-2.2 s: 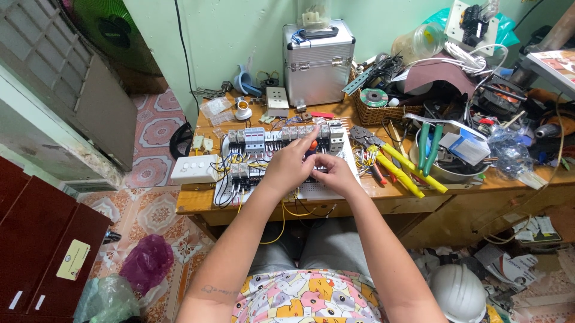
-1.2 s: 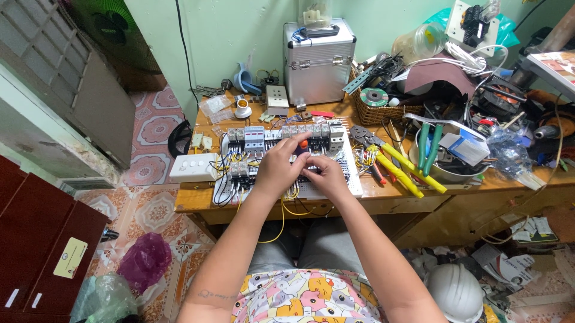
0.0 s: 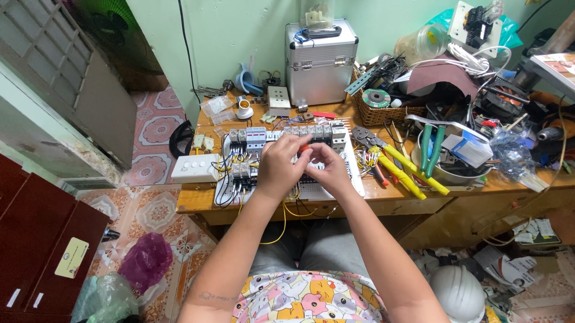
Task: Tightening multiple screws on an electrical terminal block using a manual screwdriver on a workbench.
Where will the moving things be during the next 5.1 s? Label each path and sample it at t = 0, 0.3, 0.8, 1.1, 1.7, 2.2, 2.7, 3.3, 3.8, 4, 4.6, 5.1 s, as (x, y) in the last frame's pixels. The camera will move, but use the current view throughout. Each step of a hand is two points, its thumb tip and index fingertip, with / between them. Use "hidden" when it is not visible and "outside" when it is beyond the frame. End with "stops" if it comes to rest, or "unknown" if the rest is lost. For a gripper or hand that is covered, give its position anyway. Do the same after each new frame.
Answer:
right hand: (297, 166)/(304, 148) (299, 166)/(297, 150) (295, 167)/(299, 158) (299, 167)/(298, 153) (298, 170)/(301, 169) (298, 168)/(298, 163) (299, 165)/(294, 157) (298, 165)/(296, 160) (295, 169)/(300, 162) (298, 165)/(293, 161) (297, 167)/(298, 166) (295, 168)/(302, 159)

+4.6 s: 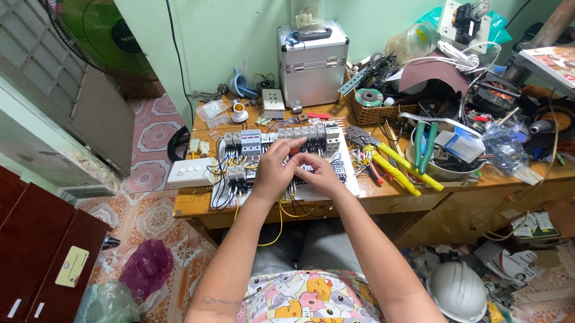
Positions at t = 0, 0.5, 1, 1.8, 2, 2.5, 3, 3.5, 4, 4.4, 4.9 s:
orange and blue screwdriver: (293, 156) (303, 154) (301, 157) (301, 164) (313, 164) (304, 165) (294, 168) (284, 162) (286, 161) (294, 156) (296, 153)
left hand: (304, 154)/(306, 139) (305, 154)/(313, 132) (304, 154)/(308, 134) (308, 160)/(313, 145) (318, 164)/(324, 141) (315, 165)/(313, 146) (304, 166)/(301, 148) (288, 160)/(281, 142) (292, 159)/(286, 138) (304, 153)/(304, 140) (308, 150)/(295, 150)
right hand: (292, 168)/(293, 167) (290, 169)/(296, 160) (291, 172)/(292, 170) (292, 173)/(299, 176) (305, 175)/(304, 176) (299, 181)/(304, 182) (294, 178)/(297, 170) (293, 176)/(291, 171) (294, 177)/(293, 173) (300, 169)/(297, 164) (305, 168)/(298, 164)

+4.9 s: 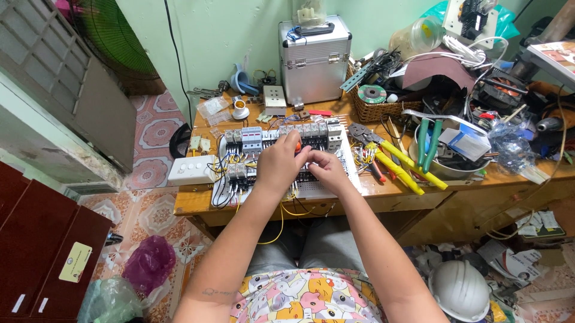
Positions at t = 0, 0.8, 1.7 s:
left hand: (309, 148)/(296, 148) (298, 158)/(304, 147) (304, 149)/(295, 150)
right hand: (307, 167)/(299, 163) (298, 172)/(296, 167) (295, 187)/(301, 193)

